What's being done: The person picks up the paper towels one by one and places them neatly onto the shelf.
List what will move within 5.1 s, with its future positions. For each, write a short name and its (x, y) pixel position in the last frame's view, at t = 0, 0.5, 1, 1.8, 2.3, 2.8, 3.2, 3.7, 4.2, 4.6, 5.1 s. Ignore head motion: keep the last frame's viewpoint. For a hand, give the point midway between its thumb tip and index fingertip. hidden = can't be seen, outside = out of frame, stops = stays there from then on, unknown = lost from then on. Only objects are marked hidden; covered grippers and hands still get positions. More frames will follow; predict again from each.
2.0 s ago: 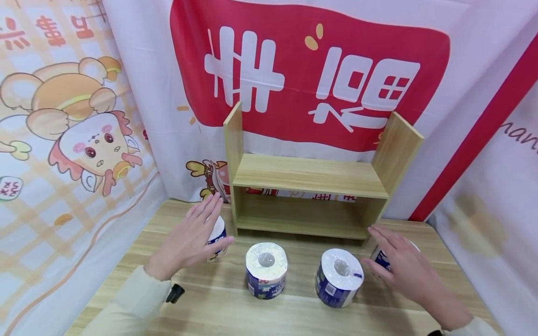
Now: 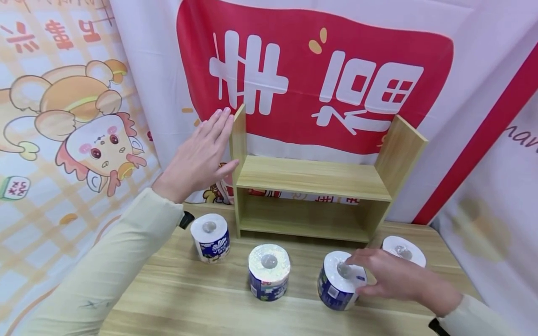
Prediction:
right hand: (345, 276) (343, 281) (341, 284) (341, 287) (341, 291) (342, 290) (346, 288) (348, 288) stops

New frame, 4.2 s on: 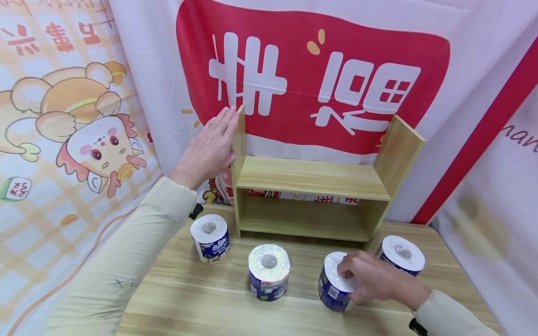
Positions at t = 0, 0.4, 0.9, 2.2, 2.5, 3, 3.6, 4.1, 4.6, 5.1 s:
blue-wrapped toilet paper roll: (340, 282) (341, 283) (344, 280) (342, 268) (339, 261) (335, 252) (329, 244) (323, 235) (316, 223) (309, 215)
right hand: (348, 288) (350, 289) (351, 286) (345, 272) (343, 264) (337, 254) (330, 246) (324, 237) (316, 225) (308, 216)

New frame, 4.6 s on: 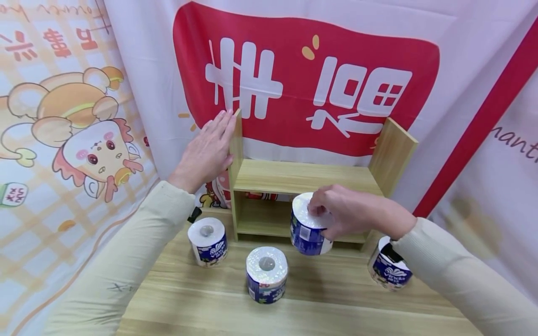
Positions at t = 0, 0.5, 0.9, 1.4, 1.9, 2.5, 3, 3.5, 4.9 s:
blue-wrapped toilet paper roll: (313, 224) (306, 216) (300, 209) (289, 199) (285, 188) (274, 181) (268, 171) (265, 167) (257, 165)
right hand: (313, 226) (305, 218) (298, 211) (288, 198) (283, 188) (271, 181) (265, 171) (260, 166) (249, 163)

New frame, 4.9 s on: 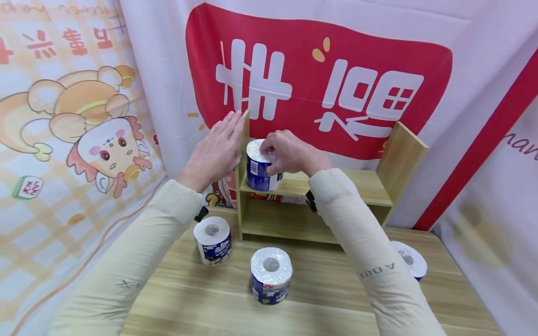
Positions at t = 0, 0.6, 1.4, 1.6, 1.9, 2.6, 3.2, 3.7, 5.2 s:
right hand: (257, 163) (258, 160) (272, 157) (277, 158) (285, 164) (317, 192) (345, 227) (364, 236) (406, 257)

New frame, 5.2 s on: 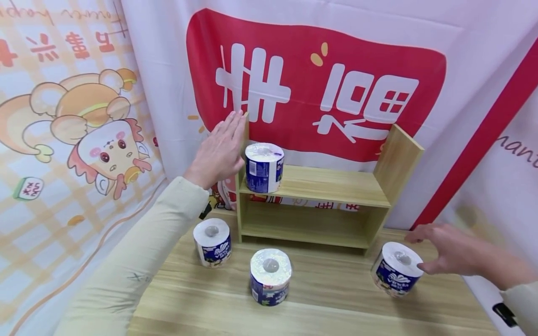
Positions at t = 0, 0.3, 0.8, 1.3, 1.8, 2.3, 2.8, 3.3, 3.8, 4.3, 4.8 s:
right hand: (404, 256) (403, 263) (401, 269) (399, 269) stops

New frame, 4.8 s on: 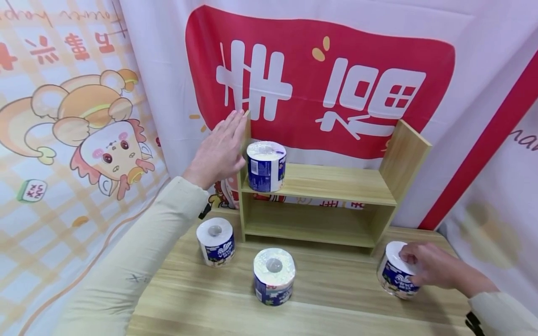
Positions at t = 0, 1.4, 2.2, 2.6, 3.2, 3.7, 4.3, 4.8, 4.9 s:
blue-wrapped toilet paper roll: (402, 270) (405, 261) (398, 260) (396, 258) (395, 251) (393, 244) (398, 236) (395, 227) (392, 225)
right hand: (403, 273) (405, 263) (398, 264) (397, 262) (393, 255) (393, 246) (395, 239) (393, 228) (391, 225)

